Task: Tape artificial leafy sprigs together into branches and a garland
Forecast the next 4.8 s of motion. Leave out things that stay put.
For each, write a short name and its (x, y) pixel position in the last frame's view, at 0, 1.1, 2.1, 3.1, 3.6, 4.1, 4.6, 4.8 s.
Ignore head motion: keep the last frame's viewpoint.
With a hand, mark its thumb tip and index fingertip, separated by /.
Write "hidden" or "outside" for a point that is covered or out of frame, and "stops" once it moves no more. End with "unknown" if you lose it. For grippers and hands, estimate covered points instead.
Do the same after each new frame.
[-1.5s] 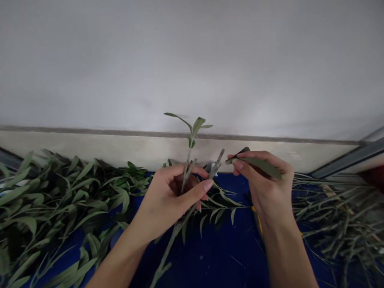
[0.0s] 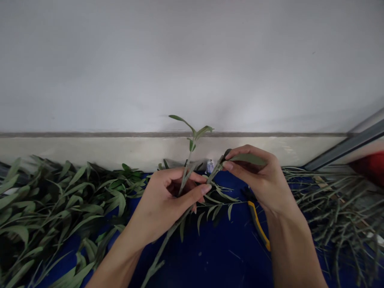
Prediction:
forked artificial branch: (176, 224) (167, 225) (169, 227) (175, 226) (172, 226) (175, 221) stops
small two-leaf sprig: (239, 158) (236, 162) (241, 158) (242, 161) (238, 162) (230, 150) (211, 153) (210, 152)
left hand: (209, 187)/(207, 187) (205, 178)/(200, 180) (206, 182)/(203, 182) (212, 188)/(208, 192) (210, 187)/(205, 191) (209, 180)/(206, 183) (198, 189)/(203, 196) (196, 187)/(201, 194)
right hand: (224, 165)/(228, 160) (221, 168)/(230, 163) (223, 161)/(229, 157) (225, 166)/(228, 163) (222, 167)/(225, 164) (223, 164)/(225, 156) (226, 174)/(230, 162) (226, 177)/(231, 168)

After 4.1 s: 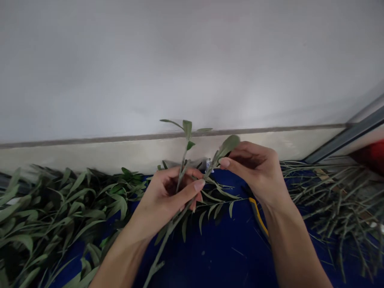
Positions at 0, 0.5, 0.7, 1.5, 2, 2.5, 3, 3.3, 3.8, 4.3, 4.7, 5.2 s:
forked artificial branch: (173, 222) (172, 219) (171, 220) (177, 221) (182, 221) (182, 222) (179, 226) (181, 228) (177, 226) (177, 227) (177, 226) (175, 221)
small two-leaf sprig: (226, 148) (205, 152) (204, 151) (211, 147) (219, 150) (220, 150) (220, 148) (222, 151) (214, 150) (213, 149) (213, 149) (211, 145)
thin green wire: hidden hidden hidden hidden hidden hidden hidden (270, 163) (251, 151) (250, 160) (256, 154) hidden
left hand: (206, 179)/(203, 182) (194, 188)/(200, 195) (192, 187)/(198, 194) (203, 184)/(203, 183) (216, 192)/(209, 186) (215, 191)/(208, 187) (213, 192)/(206, 185) (217, 194)/(209, 187) (209, 191)/(203, 188) (207, 190)/(203, 187) (206, 191)/(205, 186) (207, 185)/(203, 183)
right hand: (218, 162)/(221, 155) (221, 172)/(224, 160) (222, 175)/(225, 166) (250, 167)/(252, 171) (258, 185)/(258, 186) (261, 184)/(259, 181) (263, 179)/(261, 174) (271, 164)/(268, 161) (268, 152)/(276, 148) (261, 161)/(269, 156) (268, 150)/(270, 153) (281, 136)/(282, 138)

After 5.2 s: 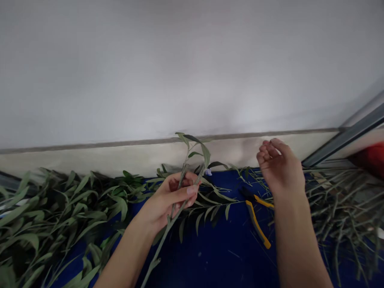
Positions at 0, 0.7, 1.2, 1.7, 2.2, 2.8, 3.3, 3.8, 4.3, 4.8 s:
forked artificial branch: (170, 221) (187, 223) (165, 227) (175, 222) (163, 205) (121, 247) (149, 222) (170, 210) (171, 211) (172, 216)
small two-leaf sprig: (205, 150) (201, 141) (182, 132) (191, 135) (152, 79) (116, 100) (149, 117) (178, 128) (184, 130) (187, 130)
small two-leaf sprig: hidden hidden hidden hidden hidden hidden hidden (216, 167) (230, 163) (222, 165)
left hand: (200, 187)/(197, 186) (187, 186)/(196, 175) (164, 186)/(180, 170) (175, 179)/(189, 166) (155, 159)/(164, 154) (111, 186)/(127, 178) (141, 176)/(149, 172) (164, 174)/(170, 170) (166, 173)/(175, 165) (172, 183)/(180, 160)
right hand: (273, 141)/(275, 143) (211, 180)/(212, 181) (200, 180)/(202, 183) (201, 181)/(203, 183) (173, 226)/(174, 228) (126, 251)/(129, 250) (192, 183)/(197, 183) (219, 175)/(224, 166) (214, 168)/(227, 172) (207, 167)/(216, 168)

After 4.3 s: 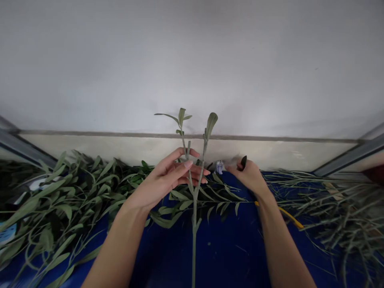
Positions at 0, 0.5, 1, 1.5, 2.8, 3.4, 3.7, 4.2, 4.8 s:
forked artificial branch: (195, 196) (197, 200) (200, 199) (198, 196) (199, 190) stops
small two-leaf sprig: (211, 126) (214, 125) (221, 123) (236, 132) (239, 134) (241, 136) stops
small two-leaf sprig: (243, 162) (234, 164) (253, 165) (252, 164) (253, 165) (255, 164) (255, 166) (257, 167) (255, 165)
small white and blue glue tube: (220, 167) (223, 163) (229, 170) (228, 169) (229, 165) stops
left hand: (192, 162)/(199, 157) (199, 171)/(203, 153) (208, 178)/(209, 160) (213, 179)/(212, 161) (212, 180)/(211, 162) (213, 180)/(213, 161) (215, 179)/(214, 161) (218, 183)/(216, 163) (216, 178)/(215, 162)
right hand: (227, 165)/(239, 171) (220, 164)/(228, 166) (221, 170)/(224, 169) (218, 168)/(222, 169) (220, 166)/(225, 169) (221, 167)/(226, 169) (221, 169)/(226, 171) stops

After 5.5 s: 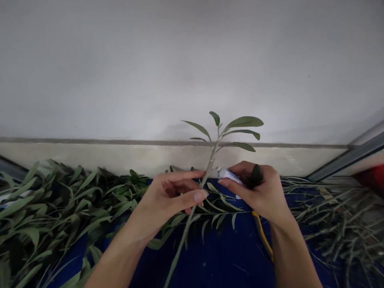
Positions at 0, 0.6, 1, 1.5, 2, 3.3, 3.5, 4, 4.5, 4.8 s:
forked artificial branch: (194, 207) (186, 206) (189, 204) (191, 206) (193, 206) (191, 212) (190, 211) (192, 218) (188, 215) (187, 214)
small two-leaf sprig: (238, 145) (230, 140) (233, 139) (236, 139) (237, 141) (236, 142) (235, 141) (238, 145) (232, 142) (231, 141)
small two-leaf sprig: (256, 175) (271, 167) (253, 169) (238, 172) (236, 172) (252, 167) (234, 191) (232, 187) (228, 174) (273, 195)
small white and blue glue tube: (231, 178) (243, 173) (233, 173) (223, 176) stops
left hand: (209, 189)/(208, 173) (200, 185)/(200, 170) (203, 183)/(202, 168) (207, 184)/(205, 170) (208, 182)/(205, 170) (206, 183)/(205, 171) (207, 182)/(206, 170) (210, 186)/(209, 174) (206, 187)/(205, 173) (204, 186)/(205, 172)
right hand: (219, 180)/(225, 180) (244, 173)/(243, 167) (232, 176)/(235, 171) (223, 175)/(227, 172) (223, 176)/(228, 175) (245, 181)/(257, 176) (234, 199)/(247, 192) (242, 198)/(247, 198) (247, 186)/(242, 172) (283, 178)/(280, 175)

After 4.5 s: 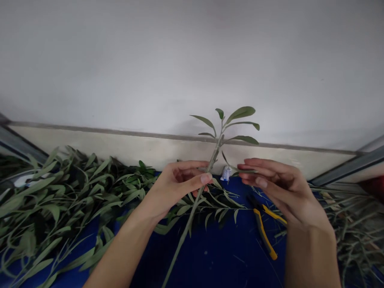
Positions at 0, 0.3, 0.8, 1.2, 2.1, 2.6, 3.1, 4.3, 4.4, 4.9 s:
forked artificial branch: (196, 202) (196, 201) (200, 202) (205, 204) (206, 204) (210, 206) (209, 206) (206, 198) stops
small two-leaf sprig: (242, 138) (241, 137) (247, 143) (249, 151) (248, 155) (259, 154) (258, 155) (252, 143) stops
small two-leaf sprig: (235, 168) (278, 188) (235, 173) (249, 170) (251, 169) (251, 171) (250, 171) (234, 158) stops
left hand: (215, 177)/(214, 166) (213, 177)/(213, 165) (217, 181)/(218, 168) (224, 188)/(224, 173) (226, 184)/(226, 187) (230, 193)/(229, 189) (228, 191)/(226, 187) (220, 176)/(219, 167) stops
right hand: (253, 180)/(249, 167) (290, 174)/(287, 172) (232, 175)/(234, 170) (236, 170)/(237, 162) (237, 171)/(241, 171) (239, 174)/(240, 175) (234, 174)/(237, 173) (239, 171)/(248, 158) (238, 169)/(244, 163) (236, 164)/(234, 164)

